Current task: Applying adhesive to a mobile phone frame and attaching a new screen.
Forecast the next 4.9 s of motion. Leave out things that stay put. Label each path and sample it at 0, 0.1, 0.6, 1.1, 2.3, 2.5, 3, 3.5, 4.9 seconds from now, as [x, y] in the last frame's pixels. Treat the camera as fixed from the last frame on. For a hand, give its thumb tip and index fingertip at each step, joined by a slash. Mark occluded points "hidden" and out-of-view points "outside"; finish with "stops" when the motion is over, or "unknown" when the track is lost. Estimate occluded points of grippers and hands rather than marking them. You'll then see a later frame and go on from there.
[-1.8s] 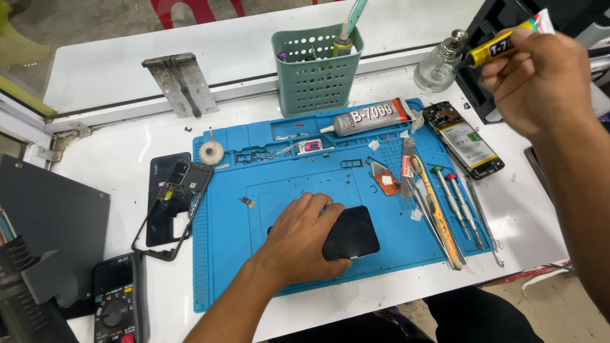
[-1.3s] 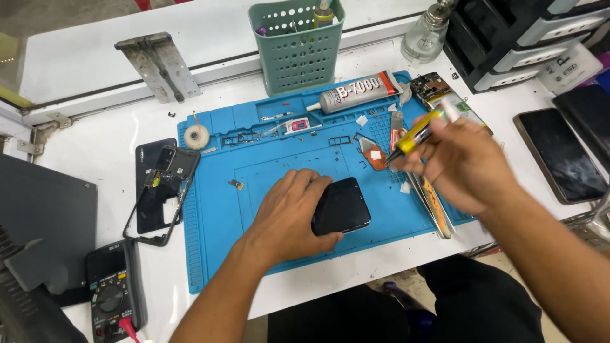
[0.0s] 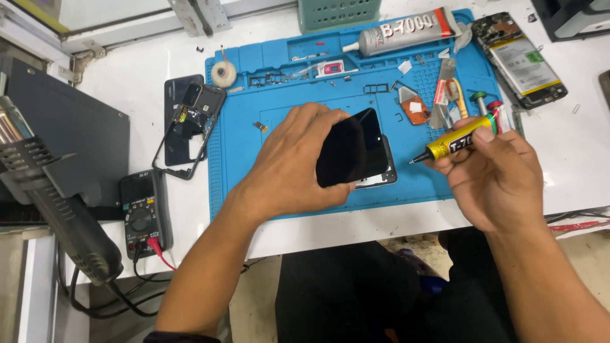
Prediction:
yellow T-7000 glue tube: [463, 139] [456, 141] [407, 150] [328, 167] [317, 179] [317, 178] [315, 176] [314, 174] [324, 170]
black phone screen: [334, 152] [326, 150] [287, 145] [272, 139] [257, 136] stops
left hand: [353, 188]/[348, 117] [347, 187]/[342, 114] [310, 185]/[301, 108] [289, 188]/[273, 109] [279, 183]/[260, 106] [279, 181]/[259, 105] [281, 182]/[264, 106] [281, 183]/[263, 107] [279, 185]/[259, 110]
right hand: [477, 131]/[460, 131] [469, 134]/[455, 134] [414, 149]/[401, 141] [325, 176]/[321, 161] [314, 185]/[310, 174] [315, 186]/[309, 174] [311, 182]/[308, 177] [311, 179]/[309, 177] [320, 175]/[322, 178]

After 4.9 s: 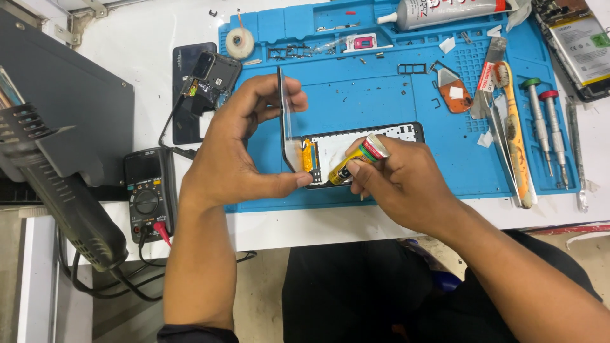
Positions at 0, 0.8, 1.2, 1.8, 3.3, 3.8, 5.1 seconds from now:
yellow T-7000 glue tube: [356, 160] [376, 159] [385, 157] [400, 155] [443, 152] [458, 148] [456, 152]
right hand: [351, 165]/[352, 168] [370, 162]/[370, 165] [381, 158]/[380, 167] [396, 156]/[397, 169] [437, 153]/[438, 166] [451, 151]/[450, 159] [450, 153]/[444, 149]

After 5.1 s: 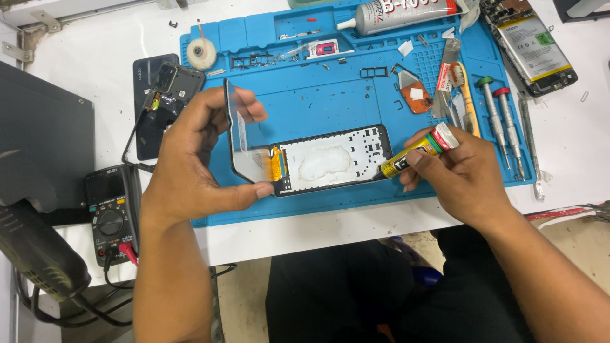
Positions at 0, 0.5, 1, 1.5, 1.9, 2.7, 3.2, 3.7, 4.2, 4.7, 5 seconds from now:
yellow T-7000 glue tube: [417, 152] [417, 152] [421, 151] [420, 149] [421, 149] [426, 148] [431, 147] [431, 146] [429, 144] [428, 141] [430, 139]
right hand: [411, 154]/[406, 150] [411, 154]/[406, 150] [415, 152]/[410, 150] [415, 152]/[410, 146] [414, 151]/[412, 147] [420, 149]/[418, 149] [427, 147]/[423, 152] [427, 147]/[424, 153] [427, 146]/[423, 154] [427, 142]/[427, 148] [427, 142]/[430, 146]

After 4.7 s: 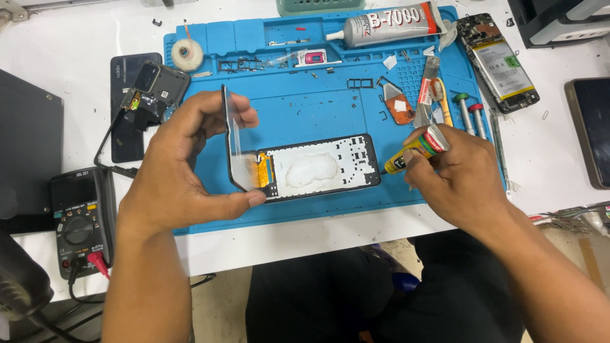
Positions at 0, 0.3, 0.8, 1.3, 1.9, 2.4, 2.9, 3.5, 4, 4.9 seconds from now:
yellow T-7000 glue tube: [414, 151] [415, 149] [416, 147] [420, 152] [346, 148] [292, 152] [291, 150] [295, 150] [301, 149] [320, 146]
right hand: [413, 152]/[412, 158] [412, 151]/[415, 155] [413, 148]/[414, 145] [417, 153]/[415, 146] [341, 155]/[341, 138] [290, 160]/[288, 145] [288, 160]/[287, 142] [298, 158]/[292, 143] [302, 155]/[299, 143] [319, 150]/[320, 141]

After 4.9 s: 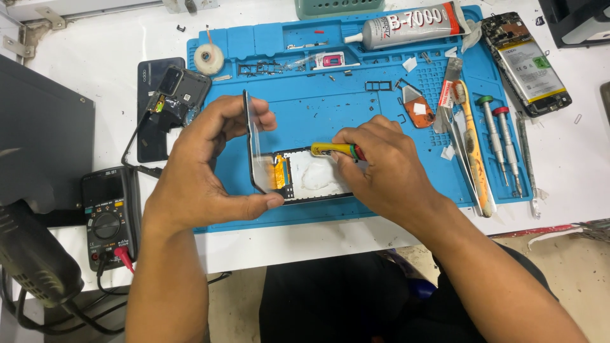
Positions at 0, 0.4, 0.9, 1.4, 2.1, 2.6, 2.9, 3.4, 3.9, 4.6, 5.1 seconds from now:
yellow T-7000 glue tube: [337, 150] [345, 149] [356, 149] [366, 147] [381, 146] [391, 145] [397, 144] [399, 147] [405, 146] [416, 144] [423, 144]
black phone screen: [256, 145] [256, 145] [257, 145] [257, 145] [257, 146] [259, 148] [253, 159] [258, 152] [259, 150] [257, 147] [257, 145]
right hand: [336, 153]/[337, 144] [345, 154]/[345, 140] [359, 152]/[357, 139] [370, 151]/[367, 139] [383, 148]/[382, 137] [391, 150]/[392, 136] [393, 150]/[395, 138] [399, 152]/[400, 138] [406, 148]/[405, 135] [415, 149]/[417, 132] [420, 146]/[427, 131]

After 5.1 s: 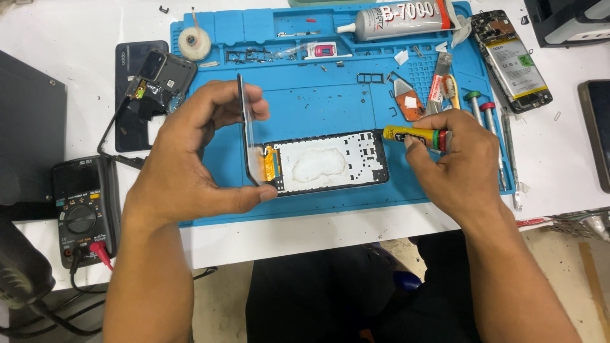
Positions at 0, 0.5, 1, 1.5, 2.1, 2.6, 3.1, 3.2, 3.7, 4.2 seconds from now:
yellow T-7000 glue tube: [416, 137] [417, 139] [417, 142] [417, 144] [418, 141] [418, 142] [417, 147] [417, 148] [419, 150] [420, 154]
right hand: [413, 139]/[420, 124] [417, 143]/[423, 128] [417, 146]/[425, 135] [417, 148]/[426, 136] [416, 145]/[425, 131] [417, 146]/[426, 131] [417, 151]/[426, 138] [418, 152]/[426, 138] [419, 157]/[426, 143] [420, 162]/[429, 146]

